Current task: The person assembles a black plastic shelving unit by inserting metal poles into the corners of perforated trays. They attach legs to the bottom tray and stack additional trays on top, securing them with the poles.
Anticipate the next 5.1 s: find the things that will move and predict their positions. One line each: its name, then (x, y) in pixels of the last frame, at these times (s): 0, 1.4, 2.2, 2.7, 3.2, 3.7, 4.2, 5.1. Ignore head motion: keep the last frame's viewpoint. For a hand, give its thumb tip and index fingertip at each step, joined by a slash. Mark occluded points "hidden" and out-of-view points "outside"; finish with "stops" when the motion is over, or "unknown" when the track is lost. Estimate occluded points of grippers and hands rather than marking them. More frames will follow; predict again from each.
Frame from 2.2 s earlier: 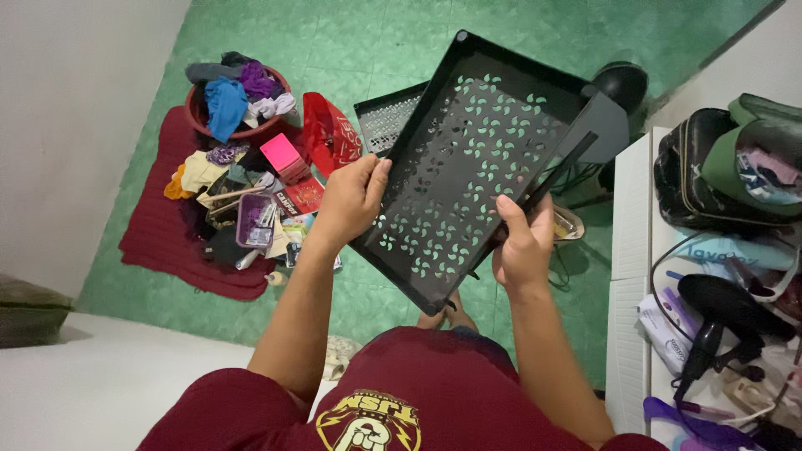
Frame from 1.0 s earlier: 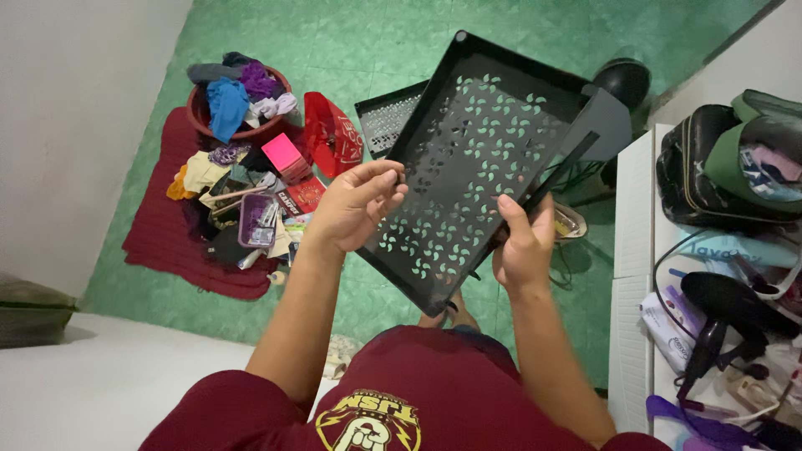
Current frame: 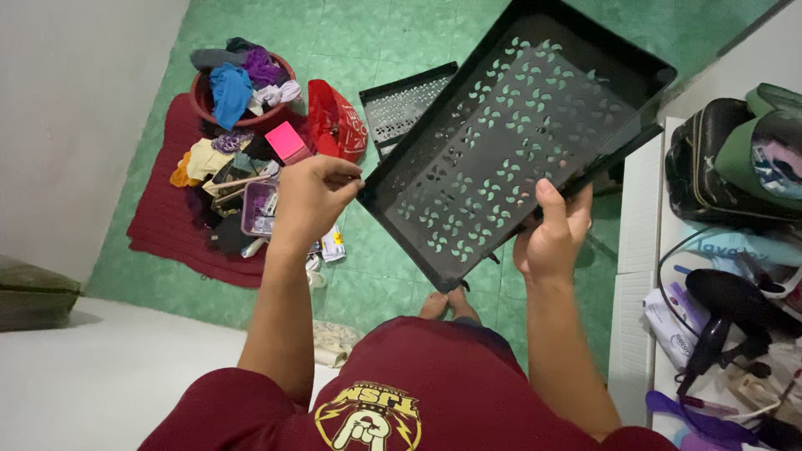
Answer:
black perforated plastic tray: (514, 144) (522, 137) (527, 139) (530, 135) (533, 132) (533, 132) (541, 125) (530, 127)
black metal pole: (589, 175) (601, 176) (603, 182) (607, 184) (610, 185) (609, 187) (610, 188) (596, 194)
small black plastic hook: (494, 258) (492, 255) (496, 257) (492, 258) (490, 258) (486, 260) (483, 254) (471, 259)
left hand: (360, 182)/(355, 169) (365, 186)/(357, 179) (357, 177)/(366, 170) (356, 169)/(362, 163) (355, 166)/(361, 160) (353, 162)/(359, 153) (374, 169)/(371, 146) (348, 173)/(370, 151)
right hand: (546, 187)/(561, 154) (549, 188)/(569, 154) (557, 190)/(578, 155) (558, 193)/(584, 154) (557, 195)/(592, 153) (554, 198)/(588, 153) (549, 203)/(600, 159) (523, 217)/(574, 169)

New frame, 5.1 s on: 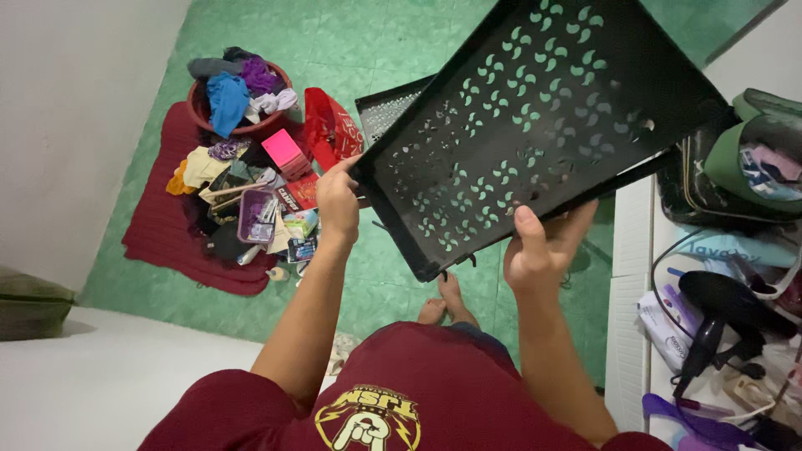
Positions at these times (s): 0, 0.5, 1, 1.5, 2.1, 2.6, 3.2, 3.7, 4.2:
black perforated plastic tray: (526, 128) (514, 143) (490, 162) (560, 118) (554, 117) (528, 125) (448, 170) (427, 196) (418, 218)
black metal pole: (594, 192) (588, 190) (558, 198) (595, 196) (591, 192) (568, 203) (505, 224) (512, 235) (511, 233)
small black plastic hook: (472, 261) (478, 268) (475, 271) (456, 237) (462, 236) (453, 259) (442, 287) (435, 293) hidden
left hand: (347, 178)/(369, 157) (319, 164)/(332, 171) (360, 152)/(357, 144) (417, 226)/(426, 182) (425, 236)/(427, 193) (411, 209)/(381, 158) (391, 146)/(380, 110) (363, 127)/(366, 158) (387, 153)/(400, 152)
right hand: (522, 216)/(572, 167) (528, 216)/(568, 167) (525, 204)/(540, 176) (569, 187)/(601, 152) (559, 192)/(601, 153) (528, 201)/(571, 163) (468, 235)/(490, 194) (497, 252)/(491, 215) (511, 228)/(494, 219)

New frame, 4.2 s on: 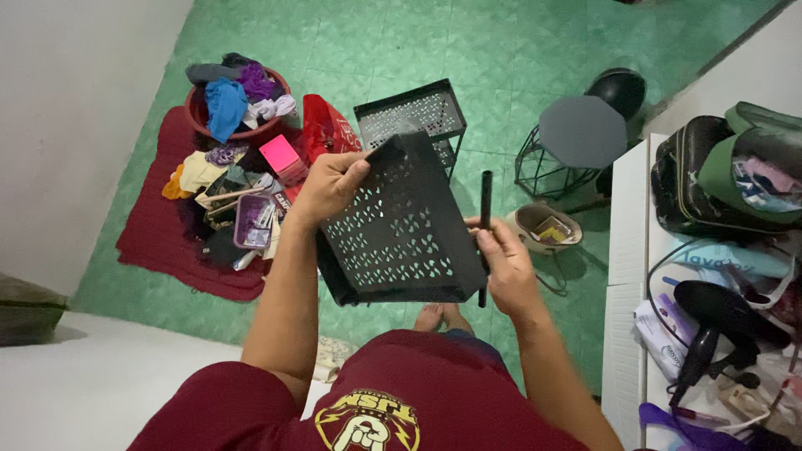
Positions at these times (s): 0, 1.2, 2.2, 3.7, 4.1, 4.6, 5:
black perforated plastic tray: (395, 225) (382, 220) (430, 222) (437, 233) (436, 236) (449, 201) (438, 128)
black metal pole: (484, 238) (481, 233) (532, 134) (546, 147) (543, 139) (578, 132) (548, 162)
left hand: (364, 163)/(377, 162) (361, 142)/(367, 183) (366, 173)/(367, 179) (370, 159)/(365, 121) (364, 146)/(371, 127) (398, 206)/(399, 170) (369, 178)/(373, 170)
right hand: (483, 233)/(467, 225) (478, 232)/(470, 211) (511, 144)/(509, 128) (530, 157)/(515, 136) (524, 150)/(510, 132) (568, 124)/(554, 120) (554, 136)/(541, 135)

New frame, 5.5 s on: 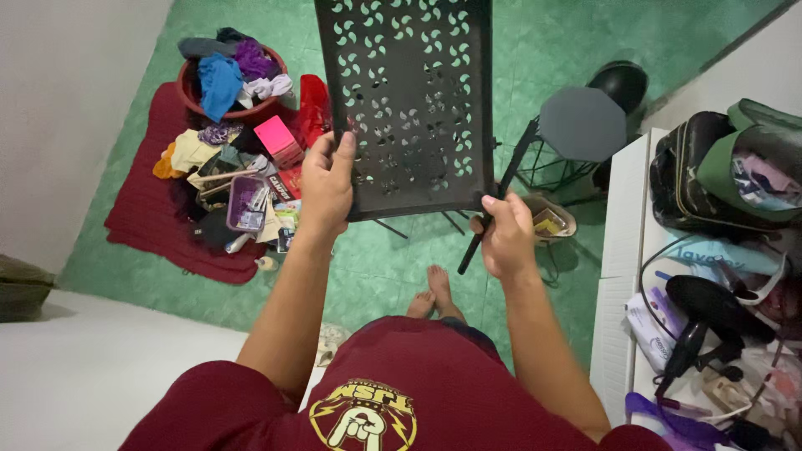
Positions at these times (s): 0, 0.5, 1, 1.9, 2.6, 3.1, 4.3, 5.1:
black perforated plastic tray: (409, 94) (421, 95) (380, 69) (395, 104) (413, 118) (429, 146) (415, 148) (416, 155)
black metal pole: (497, 197) (516, 191) (455, 210) (536, 190) (506, 232) (479, 252) (470, 255) (496, 250)
small black plastic hook: (496, 143) hidden hidden (487, 157) (487, 178) hidden (466, 199) (470, 203)
left hand: (347, 137)/(357, 134) (381, 149)/(372, 131) (422, 149)/(379, 137) (339, 161)/(344, 141) (343, 158)/(353, 157) (360, 181)/(372, 181) (356, 190)/(362, 188) (356, 192)/(362, 193)
right hand: (490, 198)/(487, 190) (522, 183)/(511, 178) (445, 204)/(443, 195) (502, 206)/(500, 174) (485, 235)/(493, 231) (466, 266)/(475, 256) (465, 258)/(464, 245) (460, 243)/(466, 232)

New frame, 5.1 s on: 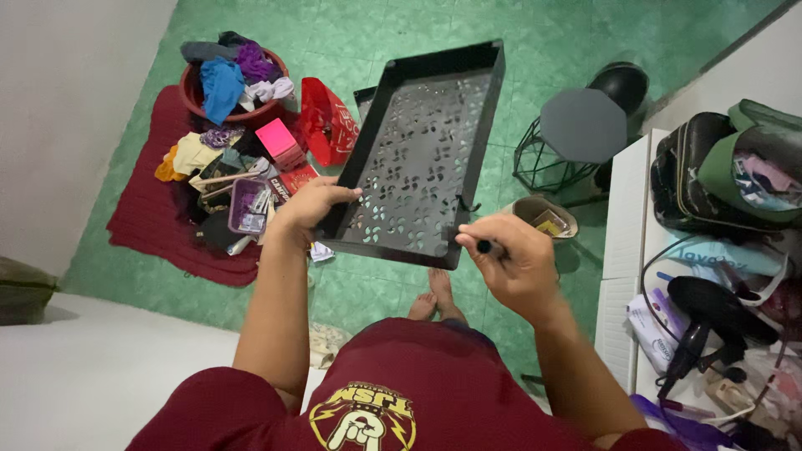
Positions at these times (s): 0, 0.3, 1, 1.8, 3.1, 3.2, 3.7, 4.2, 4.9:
black perforated plastic tray: (416, 157) (412, 151) (403, 144) (402, 148) (397, 154) (398, 155) (401, 160) (407, 138) (397, 98)
black metal pole: (495, 249) (521, 209) (519, 211) (509, 219) (485, 211) (483, 214) (482, 226) (509, 214) (542, 196)
small black plastic hook: (469, 205) (473, 204) (468, 204) (467, 207) (460, 212) (460, 212) (457, 228) (482, 193) hidden
left hand: (357, 192)/(363, 194) (357, 188)/(361, 190) (351, 182)/(355, 183) (350, 180)/(353, 183) (346, 182)/(347, 186) (347, 182)/(348, 186) (346, 182)/(353, 181) (355, 174)/(356, 167) (409, 184)/(374, 149)
right hand: (460, 242)/(465, 231) (489, 211)/(488, 213) (511, 215)/(501, 185) (483, 208)/(476, 200) (460, 220)/(462, 212) (461, 220)/(461, 213) (459, 230)/(459, 239) (486, 201)/(475, 216) (542, 174)/(524, 181)

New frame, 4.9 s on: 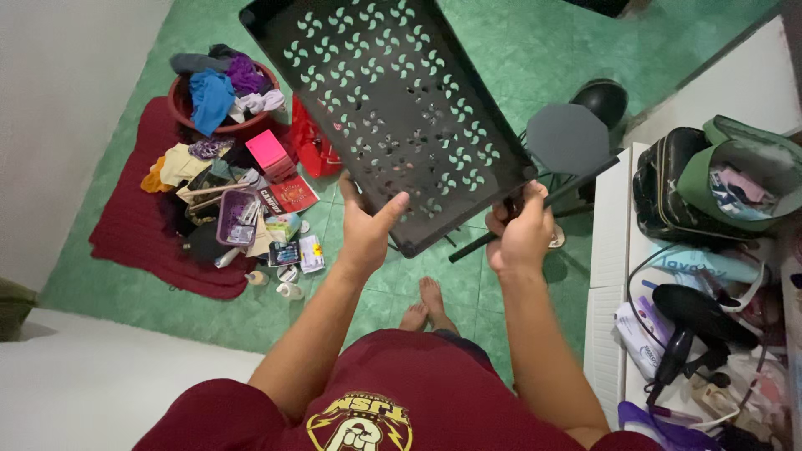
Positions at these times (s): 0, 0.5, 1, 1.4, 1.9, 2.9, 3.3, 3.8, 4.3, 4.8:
black perforated plastic tray: (391, 113) (404, 133) (397, 167) (409, 201) (419, 131) (423, 97) (431, 96) (428, 101) (254, 80) (328, 82)
black metal pole: (535, 209) (558, 202) (546, 205) (556, 200) (595, 204) (440, 222) (429, 232) (414, 227) (422, 249) (434, 246)
left hand: (403, 199)/(368, 163) (436, 249)/(394, 185) (204, 160)/(301, 127) (317, 203)/(326, 167) (353, 172)/(343, 145) (407, 178)/(364, 147) (403, 174)/(370, 148) (367, 158)/(372, 140) (242, 153)/(254, 129) (275, 152)/(297, 128)
right hand: (535, 187)/(517, 194) (542, 179)/(516, 165) (519, 191)/(497, 188) (549, 197)/(531, 196) (577, 178)/(575, 187) (438, 223)/(450, 222) (431, 236)/(439, 228) (417, 238)/(424, 221) (424, 268)/(402, 246) (415, 267)/(404, 260)

